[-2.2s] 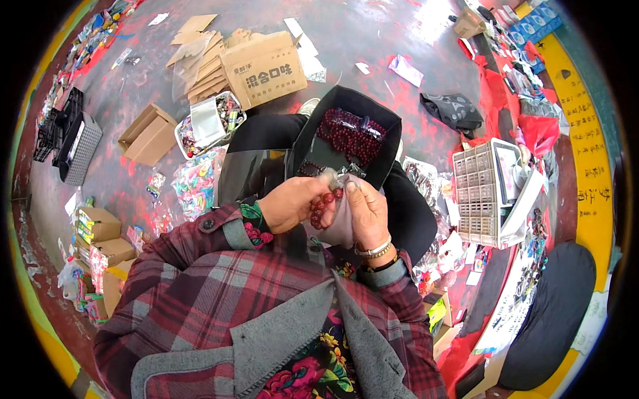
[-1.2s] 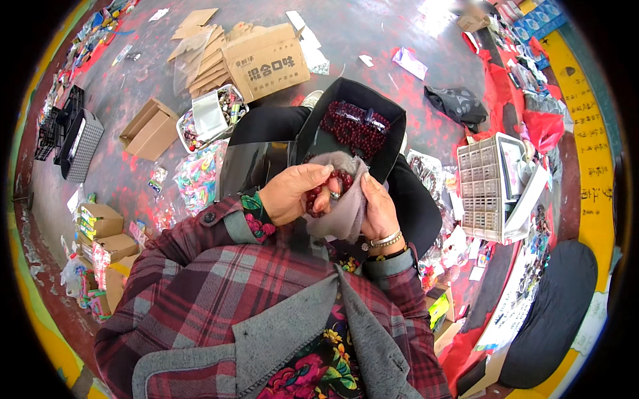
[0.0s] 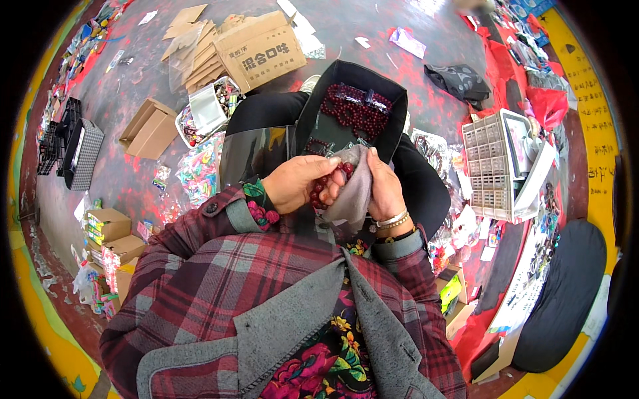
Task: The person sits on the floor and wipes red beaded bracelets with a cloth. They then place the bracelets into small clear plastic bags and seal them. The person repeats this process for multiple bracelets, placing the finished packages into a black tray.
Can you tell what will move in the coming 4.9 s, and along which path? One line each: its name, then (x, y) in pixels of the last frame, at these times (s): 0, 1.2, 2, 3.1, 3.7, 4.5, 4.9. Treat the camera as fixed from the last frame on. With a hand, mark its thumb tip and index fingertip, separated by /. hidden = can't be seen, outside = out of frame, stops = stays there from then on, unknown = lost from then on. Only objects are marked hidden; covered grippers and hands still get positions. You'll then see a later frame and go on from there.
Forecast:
red beaded bracelet: (329, 186) (326, 188) (327, 186) (325, 199) (325, 200) (330, 189) (322, 196)
left hand: (332, 158)/(339, 182) (335, 162)/(342, 186) (336, 165)/(344, 177) (343, 178)/(344, 195) (343, 177)/(343, 197) (334, 164)/(343, 182) (339, 171)/(343, 193)
right hand: (369, 153)/(344, 159) (351, 171)/(342, 167) (361, 156)/(347, 160) (355, 169)/(348, 170) (357, 166)/(349, 178) (367, 162)/(351, 163) (359, 166)/(349, 172)

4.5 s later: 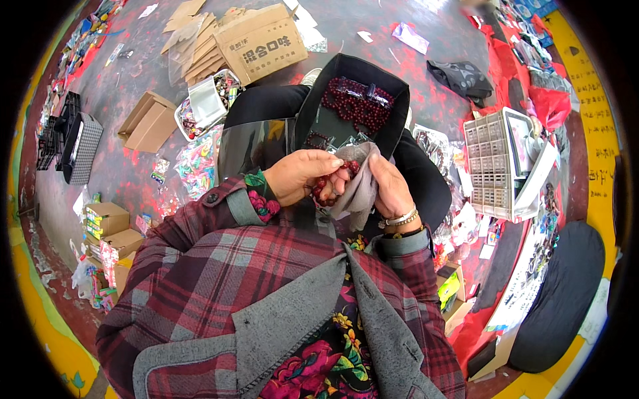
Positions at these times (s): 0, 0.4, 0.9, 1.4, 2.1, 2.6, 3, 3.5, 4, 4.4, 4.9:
red beaded bracelet: (330, 184) (322, 191) (322, 191) (322, 193) (326, 188) (319, 194) (329, 184) (331, 182) (326, 180) (339, 168) (341, 172)
grayish-mauve wiping cloth: (358, 188) (356, 189) (356, 187) (356, 185) (359, 186) (355, 186) (360, 173) (359, 178) (388, 166) (390, 182) (366, 186)
left hand: (335, 159)/(344, 177) (340, 166)/(344, 188) (340, 166)/(344, 189) (343, 167)/(345, 190) (340, 169)/(350, 187) (340, 168)/(344, 186) (337, 162)/(346, 181) (334, 160)/(344, 182) (328, 160)/(344, 173) (332, 181)/(318, 196) (332, 192)/(316, 191)
right hand: (369, 157)/(353, 158) (360, 161)/(350, 167) (358, 168)/(350, 167) (358, 167)/(350, 163) (366, 159)/(353, 160) (358, 167)/(352, 173) (362, 172)/(355, 168) (361, 175)/(354, 164) (414, 155)/(407, 142) (407, 174)/(396, 159) (381, 183)/(374, 165)

